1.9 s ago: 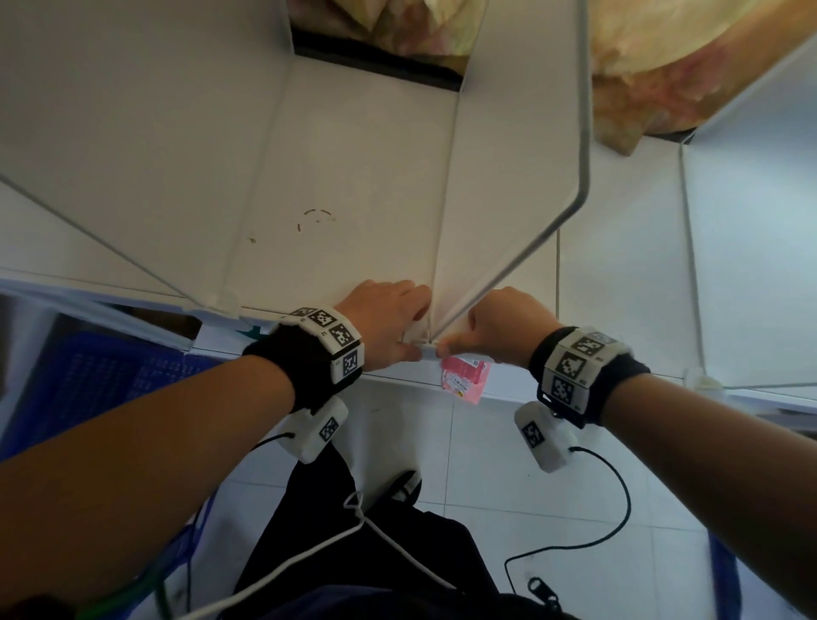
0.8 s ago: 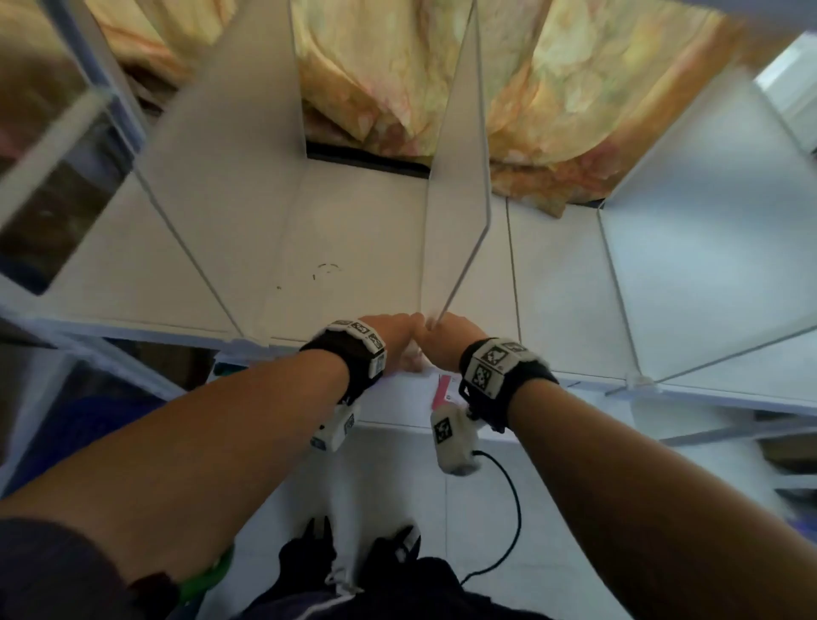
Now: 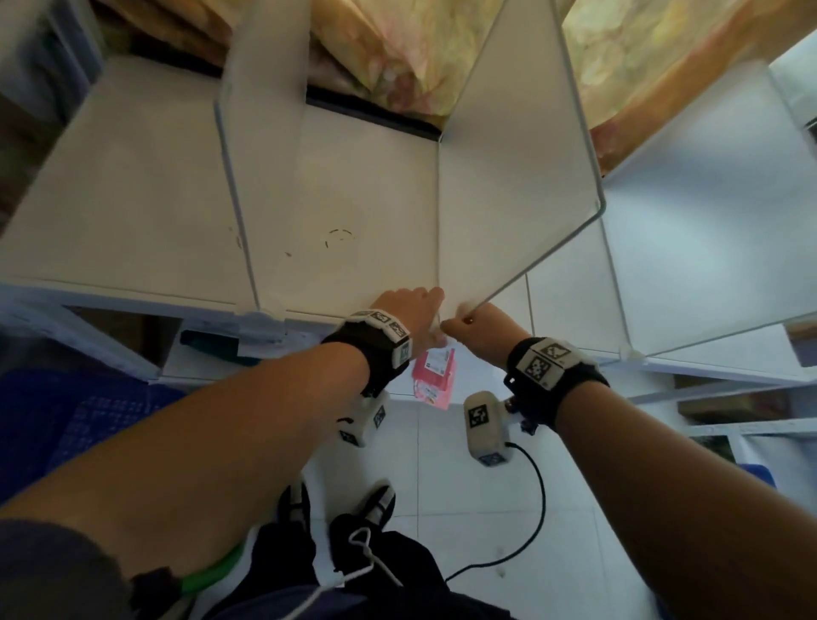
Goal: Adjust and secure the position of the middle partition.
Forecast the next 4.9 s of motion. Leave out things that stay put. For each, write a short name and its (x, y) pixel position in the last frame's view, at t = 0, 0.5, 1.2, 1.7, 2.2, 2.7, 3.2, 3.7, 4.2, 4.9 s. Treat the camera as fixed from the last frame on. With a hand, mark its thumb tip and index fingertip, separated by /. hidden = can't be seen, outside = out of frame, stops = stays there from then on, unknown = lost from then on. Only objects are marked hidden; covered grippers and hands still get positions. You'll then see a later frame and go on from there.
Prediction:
left hand: (444, 334)/(433, 306) (430, 334)/(414, 306) (456, 343)/(461, 248) (451, 336)/(451, 271) (449, 331)/(443, 317) (449, 346)/(426, 331) (448, 349)/(429, 335) (385, 349)/(373, 341) (228, 334)/(205, 314) (264, 321)/(249, 296)
right hand: (449, 323)/(454, 334) (446, 307)/(455, 343) (569, 177)/(603, 87) (564, 209)/(579, 111) (479, 281)/(487, 299) (443, 321)/(447, 333) (438, 326)/(448, 343) (412, 356)/(411, 377) (269, 314)/(301, 332) (255, 296)/(275, 303)

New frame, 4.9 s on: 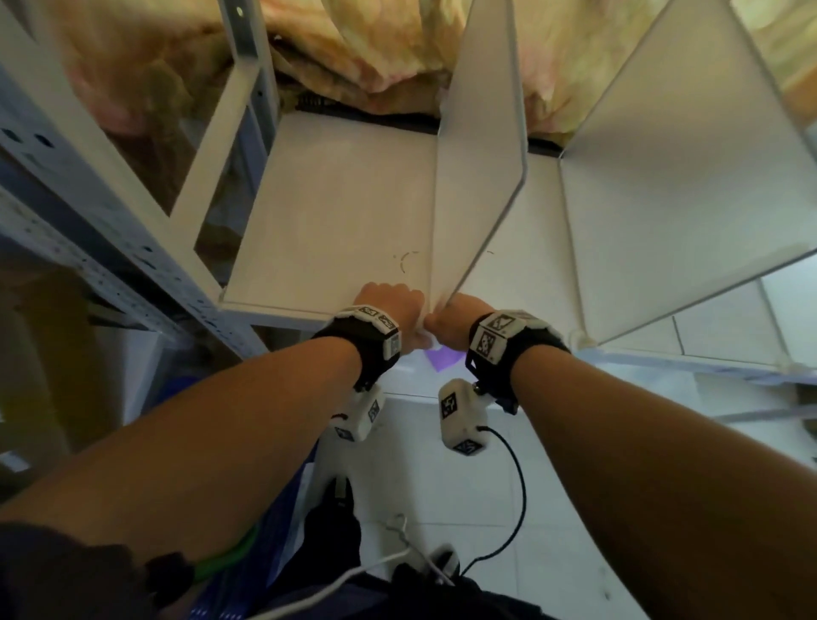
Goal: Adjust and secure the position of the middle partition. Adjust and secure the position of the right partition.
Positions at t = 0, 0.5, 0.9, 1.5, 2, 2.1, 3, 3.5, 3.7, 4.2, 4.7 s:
translucent white partition panel: (798, 300) (798, 300) (798, 300) (798, 300) (798, 300) (798, 300) (798, 300) outside outside outside outside
left hand: (430, 338)/(412, 315) (412, 336)/(393, 307) (414, 335)/(396, 304) (411, 338)/(391, 327) (605, 415)/(585, 426) (677, 432)/(646, 434) outside/(814, 359) (790, 375)/(775, 346) (760, 345)/(750, 330) (714, 337)/(712, 329) (727, 376)/(705, 341)
right hand: (430, 317)/(439, 321) (449, 336)/(454, 340) (438, 332)/(458, 341) (471, 334)/(472, 341) (675, 423)/(671, 417) (734, 445)/(730, 438) outside outside outside (814, 369)/outside (779, 366)/(790, 379)

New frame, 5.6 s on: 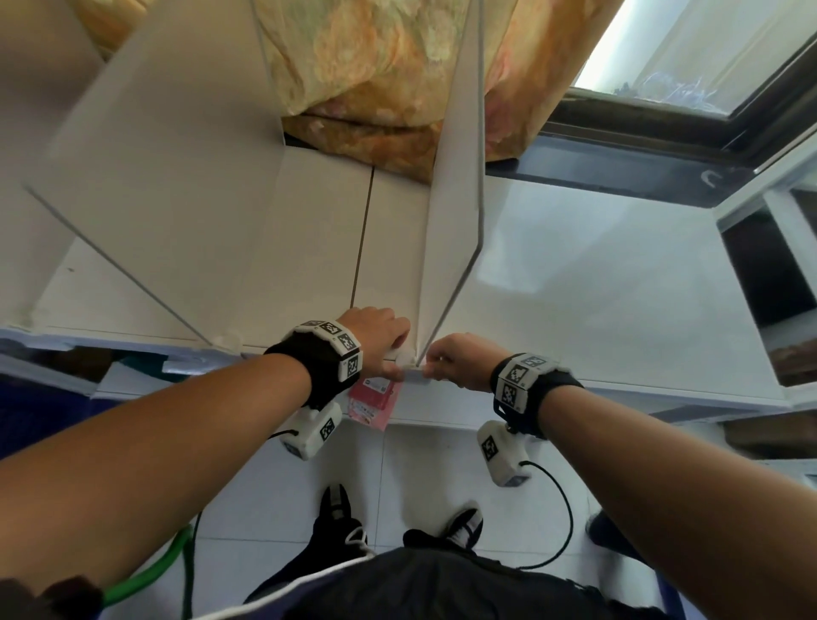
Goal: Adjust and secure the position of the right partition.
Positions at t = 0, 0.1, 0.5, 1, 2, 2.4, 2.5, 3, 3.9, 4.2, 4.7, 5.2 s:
translucent white partition panel: (453, 198) (453, 196) (452, 191) (457, 189) (462, 189) (461, 192) (458, 188) (459, 188) (463, 192) (463, 183) (460, 189) (464, 191)
left hand: (402, 380)/(391, 345) (403, 378)/(392, 345) (391, 377)/(390, 337) (415, 376)/(384, 348) (416, 371)/(396, 350) (416, 377)/(390, 364) (419, 377)/(391, 362) (421, 373)/(395, 354) (401, 372)/(387, 344) (411, 372)/(401, 350) (409, 374)/(389, 351) (409, 371)/(389, 353)
right hand: (424, 368)/(435, 375) (422, 368)/(431, 375) (428, 362)/(446, 361) (414, 349)/(425, 364) (411, 358)/(418, 370) (413, 354)/(424, 368) (408, 364)/(419, 380) (416, 355)/(423, 365) (435, 369)/(436, 372) (413, 341)/(420, 360) (417, 350)/(423, 364) (416, 350)/(423, 363)

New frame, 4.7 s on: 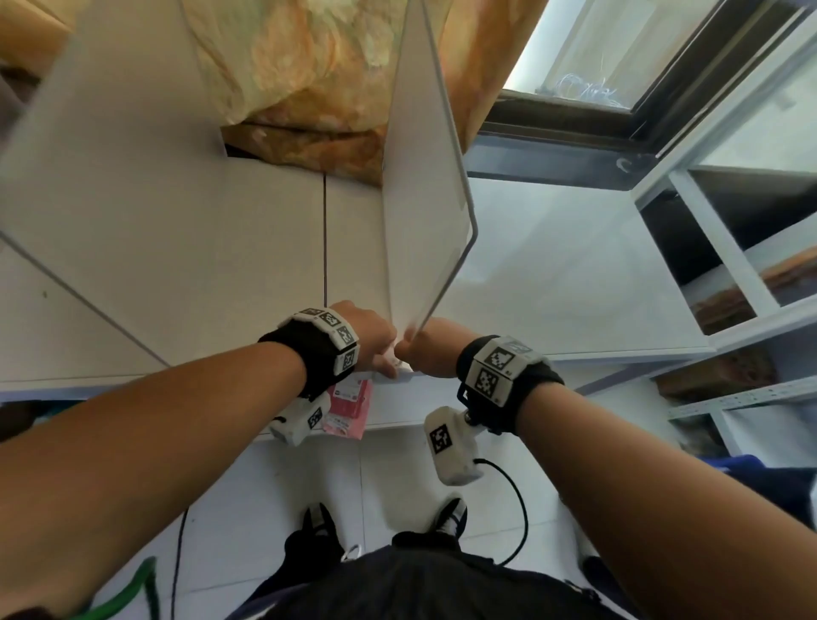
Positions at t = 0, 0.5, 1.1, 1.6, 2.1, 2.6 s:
translucent white partition panel: (115, 179) (115, 179) (115, 179) (115, 179) (147, 165) (142, 167)
translucent white partition panel: (426, 185) (431, 188) (415, 197) stops
left hand: (396, 373)/(371, 353) (395, 370)/(372, 355) (298, 408)/(277, 410) (150, 401)/(130, 379) (199, 383)/(191, 328) (40, 384)/(46, 376)
right hand: (404, 347)/(411, 360) (403, 347)/(411, 359) (344, 422)/(357, 439) (188, 374)/(221, 378) (157, 350)/(184, 354) (39, 443)/(67, 455)

